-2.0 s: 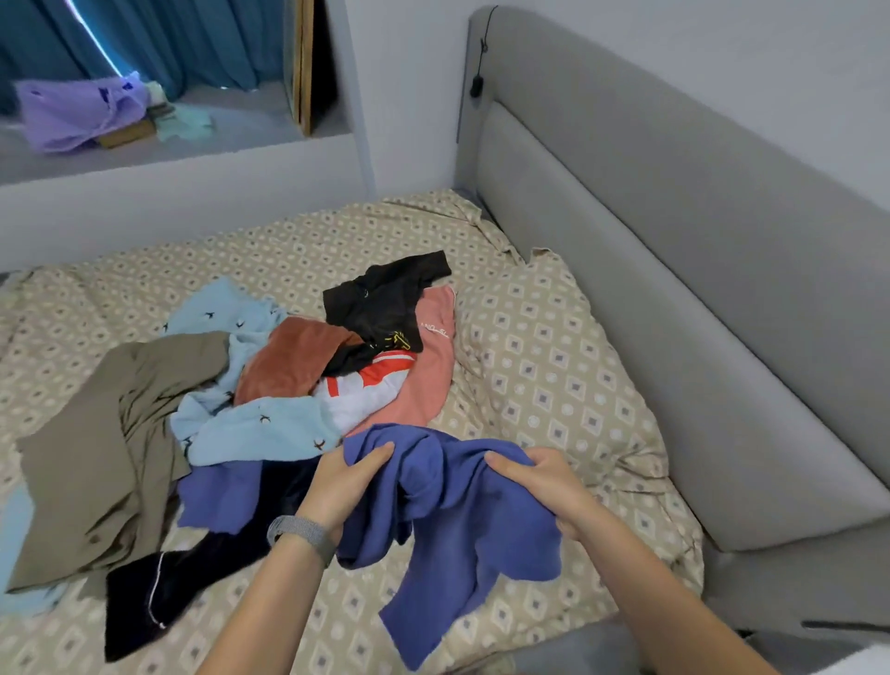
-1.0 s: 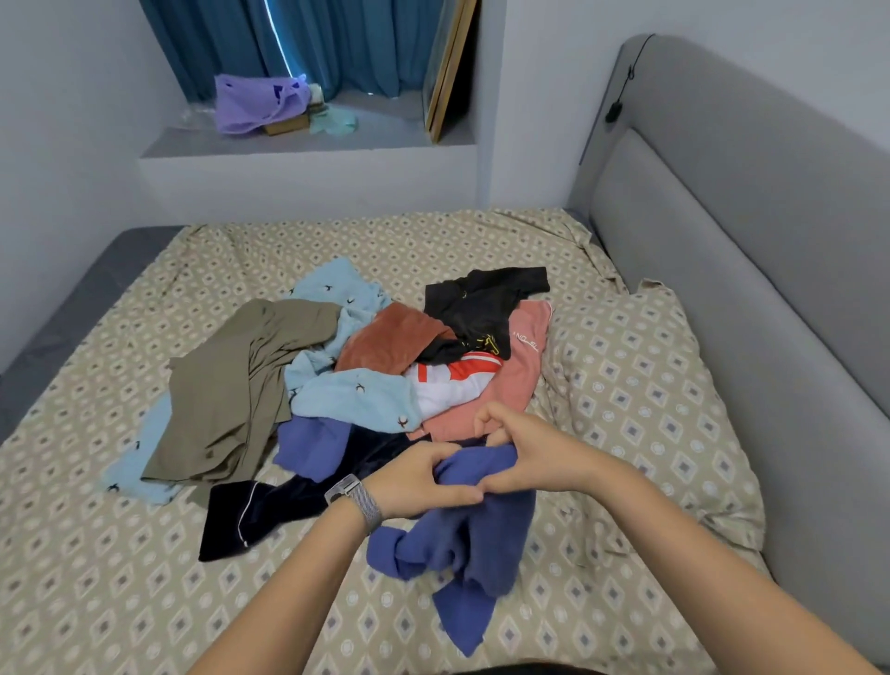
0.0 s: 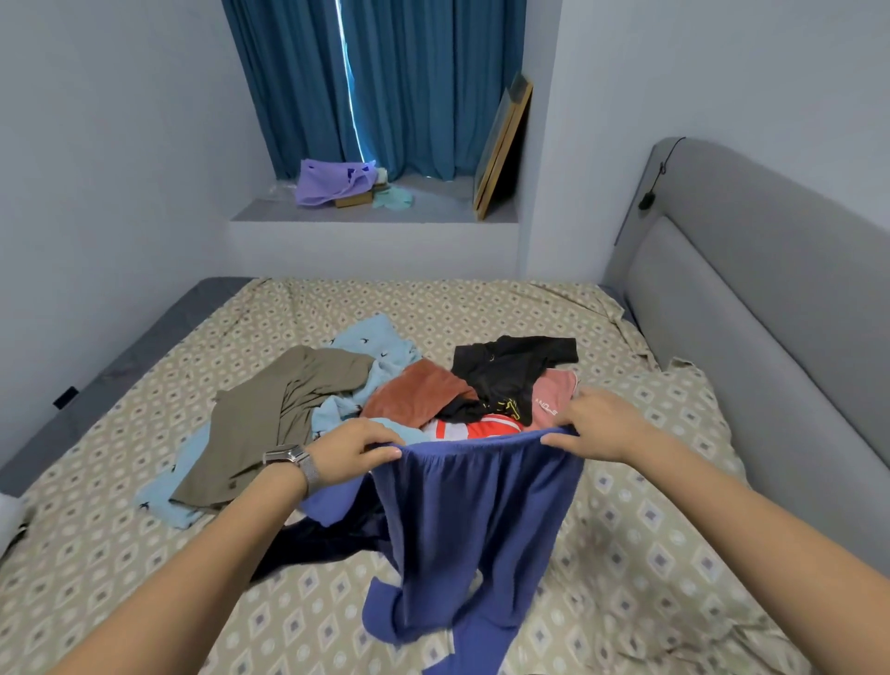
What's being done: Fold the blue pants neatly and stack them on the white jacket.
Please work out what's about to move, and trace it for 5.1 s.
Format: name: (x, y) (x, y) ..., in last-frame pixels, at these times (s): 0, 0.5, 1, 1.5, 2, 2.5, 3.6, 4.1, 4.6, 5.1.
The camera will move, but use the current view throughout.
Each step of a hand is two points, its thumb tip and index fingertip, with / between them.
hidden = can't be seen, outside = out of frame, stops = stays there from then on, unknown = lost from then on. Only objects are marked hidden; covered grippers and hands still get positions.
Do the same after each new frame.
blue pants: (470, 522) (479, 494) (485, 506) (481, 525) (471, 514) (469, 507) (457, 617) (440, 602) (427, 605) (425, 610)
left hand: (410, 447)/(404, 457) (422, 420)/(403, 426) (431, 448)/(429, 447) (486, 429)/(491, 422) (470, 426)/(475, 436) (427, 487)/(427, 502) (474, 543)/(470, 544) (506, 618)/(506, 588) (479, 645)/(467, 615) (345, 588)/(353, 556)
right hand: (540, 436)/(579, 439) (554, 413)/(575, 402) (543, 434)/(553, 439) (489, 424)/(474, 425) (476, 437)/(496, 447) (488, 379)/(487, 394) (578, 591)/(595, 598) (534, 605)/(525, 579) (541, 603)/(552, 568) (502, 596)/(516, 555)

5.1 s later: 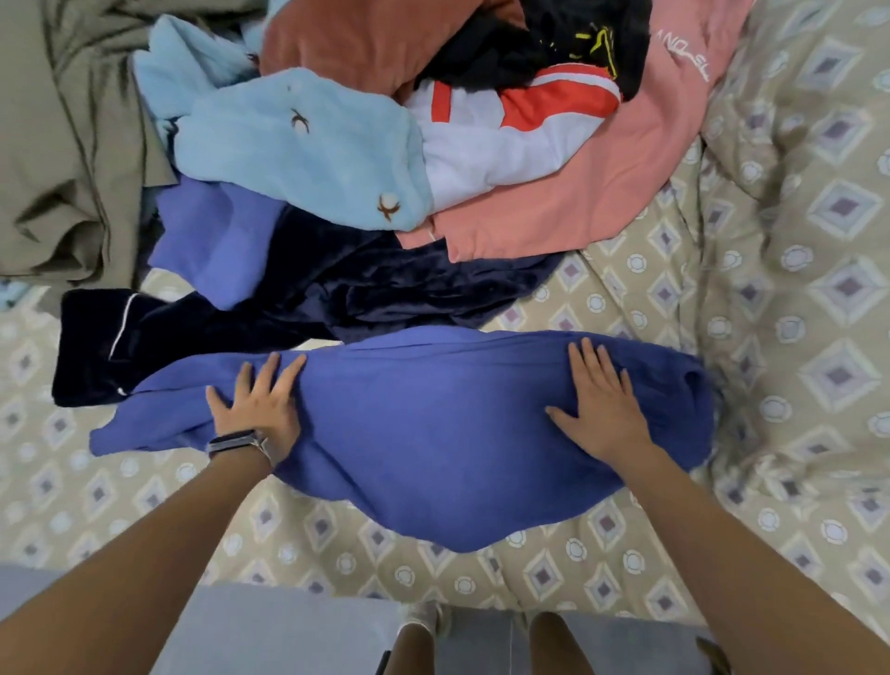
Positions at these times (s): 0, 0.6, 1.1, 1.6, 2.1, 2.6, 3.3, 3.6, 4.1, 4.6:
blue pants: (424, 425) (417, 424) (415, 423) (420, 429) (416, 431) (408, 426) (390, 450) (409, 439) (398, 458) (401, 446)
left hand: (291, 395)/(298, 348) (266, 434)/(278, 430) (263, 393)/(294, 386) (229, 400)/(248, 393) (170, 405)/(167, 411) (179, 399)/(206, 399) (116, 475)/(122, 453) (81, 474)/(85, 475) (254, 420)/(250, 388) (194, 404)/(190, 392)
right hand: (551, 402)/(580, 341) (587, 482)/(594, 510) (492, 477)/(502, 484) (518, 478)/(532, 470) (501, 479)/(522, 468) (433, 458)/(451, 448) (413, 501)/(435, 505) (411, 476)/(439, 484) (370, 385)/(384, 380) (394, 350)/(385, 344)

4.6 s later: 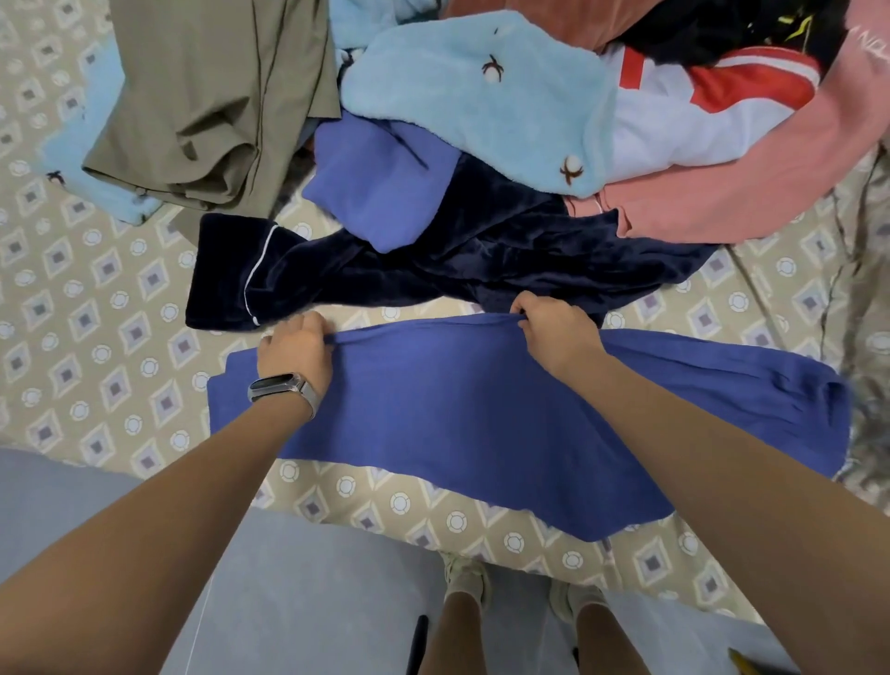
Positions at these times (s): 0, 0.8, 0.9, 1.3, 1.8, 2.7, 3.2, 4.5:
blue pants: (528, 415) (535, 410) (537, 410) (568, 419) (644, 427) (638, 419) (684, 428) (541, 420)
left hand: (323, 344)/(317, 331) (287, 360)/(274, 368) (295, 355)/(284, 363) (380, 344)/(365, 339) (614, 375)/(603, 380) (649, 445)/(654, 420) outside/(810, 391) (494, 431)/(434, 384)
right hand: (533, 319)/(522, 311) (584, 333)/(590, 341) (576, 320)/(589, 339) (579, 333)/(589, 328) (717, 364)/(725, 363) (793, 400)/(808, 382) (827, 386)/(812, 387) (578, 406)/(618, 402)

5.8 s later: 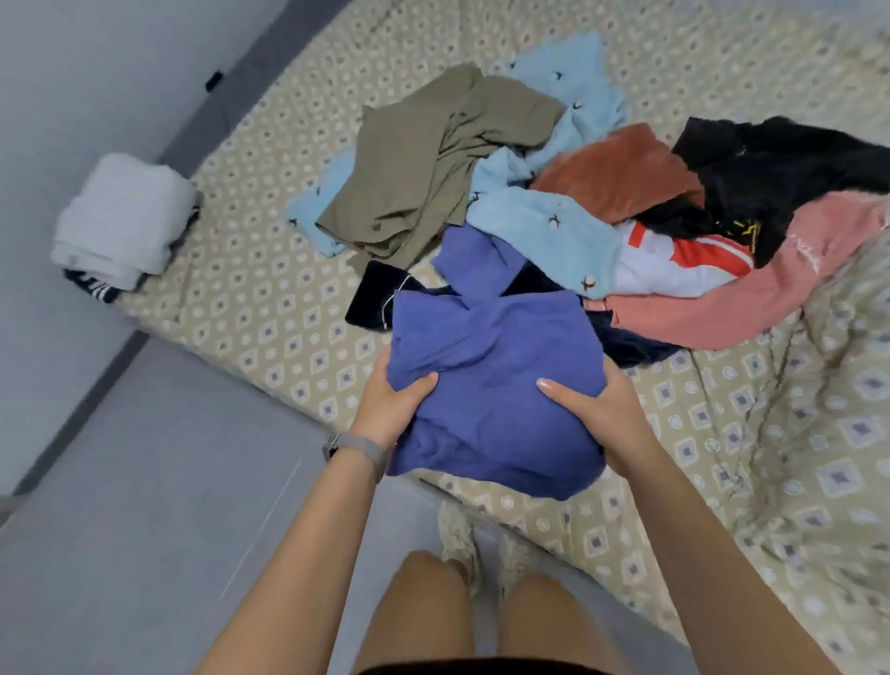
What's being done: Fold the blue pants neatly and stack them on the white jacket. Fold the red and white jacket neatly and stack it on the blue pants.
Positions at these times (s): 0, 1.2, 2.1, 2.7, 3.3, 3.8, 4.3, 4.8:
blue pants: (494, 390) outside outside outside (76, 184) (108, 202) (70, 176) (70, 176)
left hand: (441, 371)/(423, 339) outside outside outside (57, 211)/(52, 205) (79, 235)/(82, 235) (10, 171)/(28, 166) (18, 189)/(65, 176)
right hand: (538, 380)/(561, 338) outside outside outside/(21, 120) (85, 157)/(98, 146) (117, 174)/(138, 165) (71, 133)/(106, 129) (78, 247)/(128, 247)

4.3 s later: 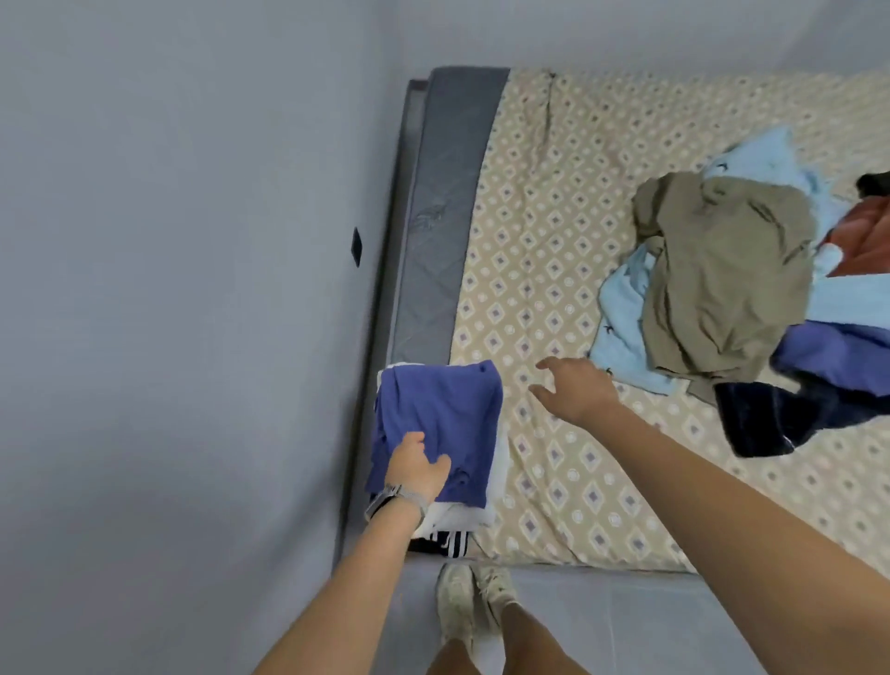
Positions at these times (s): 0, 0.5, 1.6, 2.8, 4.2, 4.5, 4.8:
left hand: (443, 456)/(422, 438) (729, 498)/(720, 453) outside outside outside outside outside
right hand: (531, 382)/(540, 361) outside outside outside outside outside outside

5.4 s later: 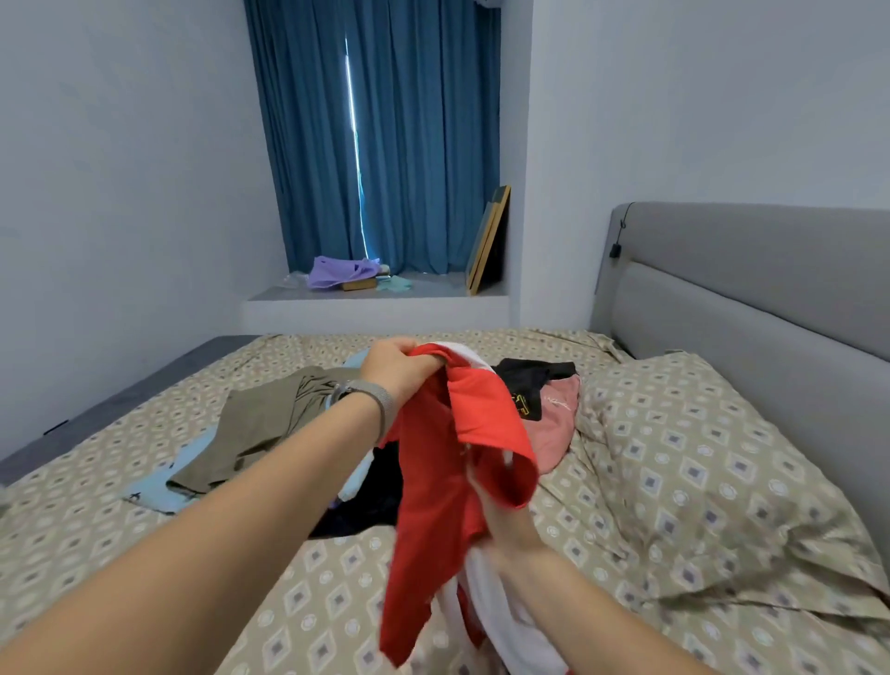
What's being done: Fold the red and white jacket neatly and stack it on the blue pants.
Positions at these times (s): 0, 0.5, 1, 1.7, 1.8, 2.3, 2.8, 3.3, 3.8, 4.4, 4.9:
red and white jacket: (459, 494) (496, 509) (472, 506) (466, 520) (464, 522) (471, 529) (496, 467) (472, 464) (480, 499) (476, 503) (481, 530)
left hand: (440, 356)/(433, 366) (367, 385)/(373, 395) (372, 375)/(390, 362) (408, 412)/(422, 380) (417, 400)/(423, 382) (417, 401)/(392, 402) (371, 290)/(363, 301) (390, 265)/(374, 277) (418, 415)/(430, 408) (432, 429)/(421, 444) (437, 457)/(419, 440)
right hand: (458, 473)/(463, 466) (563, 403)/(569, 403) (549, 432)/(559, 433) (515, 427)/(500, 426) (497, 417)/(499, 436) (529, 475)/(522, 452) (553, 315)/(571, 302) (550, 273)/(565, 285) (527, 435)/(528, 400) (501, 430)/(509, 444) (494, 461)/(503, 458)

